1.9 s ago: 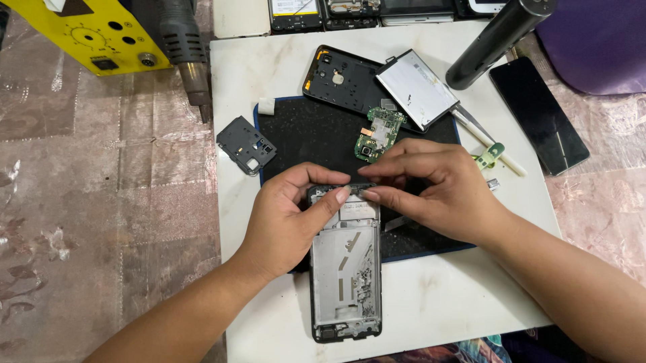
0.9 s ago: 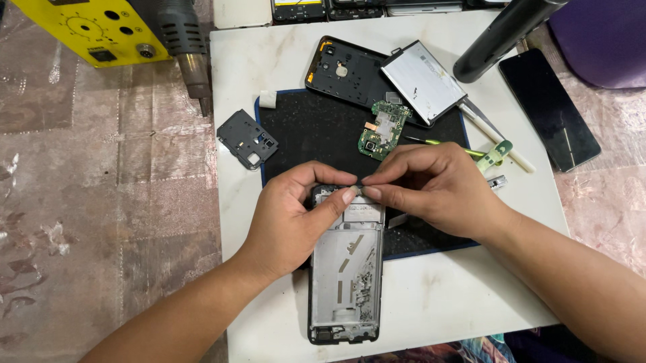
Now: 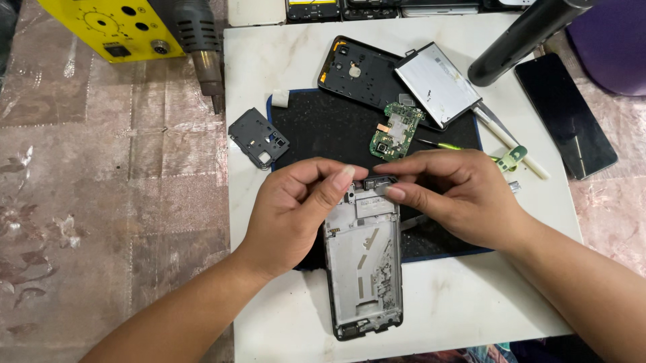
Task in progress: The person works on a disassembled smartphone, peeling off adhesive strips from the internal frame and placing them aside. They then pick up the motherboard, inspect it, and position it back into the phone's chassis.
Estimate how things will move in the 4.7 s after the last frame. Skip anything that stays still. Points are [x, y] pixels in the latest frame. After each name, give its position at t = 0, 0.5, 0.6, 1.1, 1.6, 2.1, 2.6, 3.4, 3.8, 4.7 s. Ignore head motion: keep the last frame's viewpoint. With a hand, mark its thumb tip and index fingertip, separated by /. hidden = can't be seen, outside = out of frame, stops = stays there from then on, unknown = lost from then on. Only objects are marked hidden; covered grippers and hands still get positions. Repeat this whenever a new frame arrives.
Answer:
silver phone chassis with black rim: [361, 258] [364, 259] [359, 242] [349, 222] [357, 223] [374, 212] [388, 228] [395, 217] [395, 217] [387, 217]
silver utility knife: [460, 205] [460, 205] [460, 205] [460, 205] hidden hidden hidden [465, 167] [457, 169] [452, 169]
green toothbrush: [502, 165] [502, 165] [502, 165] [477, 189] [521, 204] [495, 209] [492, 136] [491, 154] [492, 152] [486, 156]
lime green precision screwdriver: [464, 151] [464, 151] [464, 151] [464, 151] [464, 151] [464, 151] [457, 138] [465, 150] stops
thin white-handled brush: [510, 142] [510, 142] [510, 142] [510, 142] [510, 142] [510, 142] [499, 103] [489, 112] stops
left hand: [345, 179]/[363, 179] [357, 198]/[360, 175] [344, 184]/[350, 162] [315, 160]/[323, 132] [318, 167]/[335, 146] [339, 182]/[328, 144] [339, 261]/[343, 174] [350, 280]/[335, 184] [349, 279]/[333, 185] [344, 283]/[327, 163]
right hand: [395, 192]/[382, 173] [405, 196]/[389, 163] [424, 172]/[412, 141] [459, 235]/[438, 208] [502, 215]/[485, 191] [457, 214]/[451, 183] [466, 161]/[462, 131] [471, 183]/[437, 164] [477, 178]/[440, 162] [466, 182]/[438, 162]

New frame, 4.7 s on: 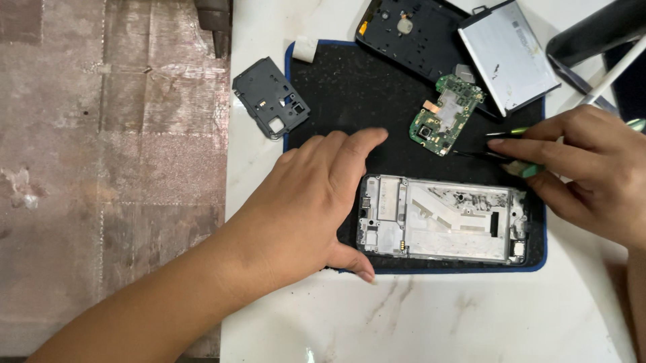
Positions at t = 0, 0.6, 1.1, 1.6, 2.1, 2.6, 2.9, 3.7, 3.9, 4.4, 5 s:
silver utility knife: [525, 158] [523, 159] [523, 161] [520, 160] [520, 160] [530, 169] [510, 179] [510, 179] [513, 176] [526, 176] [559, 168]
green toothbrush: [575, 148] [553, 162] [552, 165] [548, 162] [548, 162] [558, 184] [564, 135] [540, 143] stops
left hand: [372, 286]/[371, 134] [369, 289]/[389, 133] [371, 285]/[393, 133] [373, 284]/[398, 135] [373, 275]/[407, 147] [372, 285]/[394, 177] [371, 281]/[394, 184] [371, 281]/[389, 190] [372, 281]/[390, 189] [375, 277]/[394, 188] [390, 258]/[391, 181]
right hand: [531, 173]/[504, 144] [531, 171]/[498, 145] [517, 176]/[500, 152] [519, 169]/[495, 146] [514, 171]/[496, 147] [524, 184]/[503, 150] [520, 157]/[514, 116] [497, 169]/[492, 152] [490, 186]/[493, 161] [492, 183]/[503, 172] [558, 164]/[512, 155]

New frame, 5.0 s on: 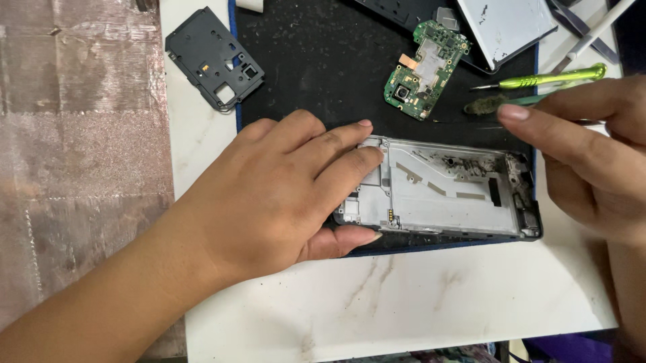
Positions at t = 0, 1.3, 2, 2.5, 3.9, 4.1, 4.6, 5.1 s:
silver phone chassis with black rim: [436, 190] [443, 192] [444, 194] [438, 193] [419, 198] [416, 195] stops
silver utility knife: [560, 124] [544, 127] [537, 132] [541, 136] [545, 142] [548, 142] [560, 139] [566, 142]
left hand: [366, 243]/[366, 152] [368, 236]/[359, 156] [371, 242]/[360, 158] [371, 246]/[360, 159] [348, 258]/[378, 148] [347, 250]/[377, 139] [348, 254]/[380, 146] [354, 260]/[370, 143]
right hand: [559, 119]/[508, 111] [539, 133]/[492, 112] [525, 127]/[480, 123] [509, 138]/[478, 132] [491, 144]/[491, 122] [491, 147]/[492, 125] [489, 155]/[490, 135] [495, 157]/[488, 131]

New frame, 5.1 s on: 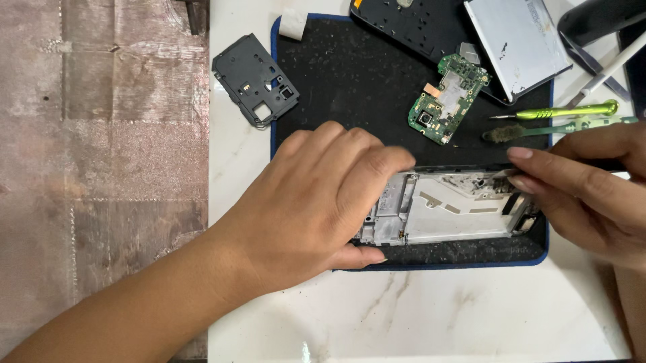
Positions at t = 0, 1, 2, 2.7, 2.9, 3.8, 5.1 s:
silver phone chassis with black rim: [445, 206] [472, 205] [438, 198] [431, 200] [432, 200] [451, 211] [453, 210]
silver utility knife: [591, 165] outside outside [642, 155] [635, 155] [568, 151] [572, 152]
left hand: [382, 269]/[409, 157] [395, 266]/[413, 164] [375, 255]/[377, 150] [367, 255]/[364, 151] [370, 256]/[367, 150] [385, 276]/[392, 161] [385, 279]/[410, 152]
right hand: [519, 177]/[513, 152] [601, 125]/[613, 97] [575, 130]/[581, 120] [538, 162]/[555, 137] [532, 169]/[550, 142] [512, 148]/[523, 125] [530, 151]/[533, 125]

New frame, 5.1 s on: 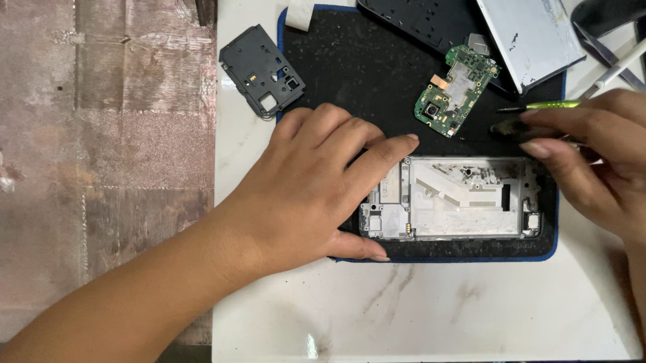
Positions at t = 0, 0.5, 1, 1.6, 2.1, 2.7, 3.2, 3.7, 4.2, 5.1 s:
silver phone chassis with black rim: [451, 198] [458, 199] [458, 186] stops
silver utility knife: [580, 144] [529, 193] [480, 198] [486, 199] [487, 197] stops
left hand: [383, 266]/[409, 139] [390, 259]/[398, 153] [397, 258]/[402, 153] [403, 253]/[413, 155] stops
right hand: [537, 143]/[540, 117] [478, 240]/[450, 223] [402, 217]/[397, 199] [403, 218]/[394, 194] [409, 218]/[390, 199] [409, 218]/[393, 202] [409, 217]/[399, 203] [409, 211]/[400, 203] [406, 208]/[397, 200] [407, 212]/[403, 205]

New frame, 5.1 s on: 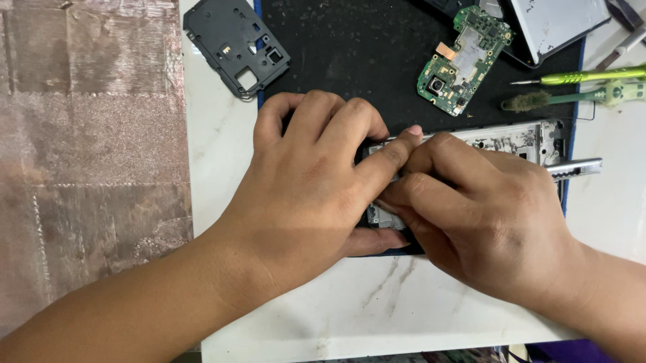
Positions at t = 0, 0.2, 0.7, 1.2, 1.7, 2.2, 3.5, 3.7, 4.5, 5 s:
silver utility knife: [490, 183] [491, 184] [489, 181] [487, 180] [485, 182] [489, 181] [487, 182] [485, 181] [480, 181] [494, 168]
left hand: [399, 248]/[413, 142] [399, 247]/[414, 138] [398, 247]/[414, 139] [400, 246]/[413, 139] [396, 246]/[413, 141] [395, 246]/[411, 144] [394, 244]/[410, 141] [395, 246]/[411, 139] [382, 241]/[396, 135] [378, 202]/[367, 192]
right hand: [403, 201]/[400, 195] [404, 200]/[401, 194] [405, 203]/[403, 195] [404, 204]/[402, 197] [404, 208]/[397, 198] [403, 207]/[398, 197] [404, 205]/[396, 197] [404, 207]/[398, 199] [403, 199]/[405, 189] [412, 183]/[423, 174]

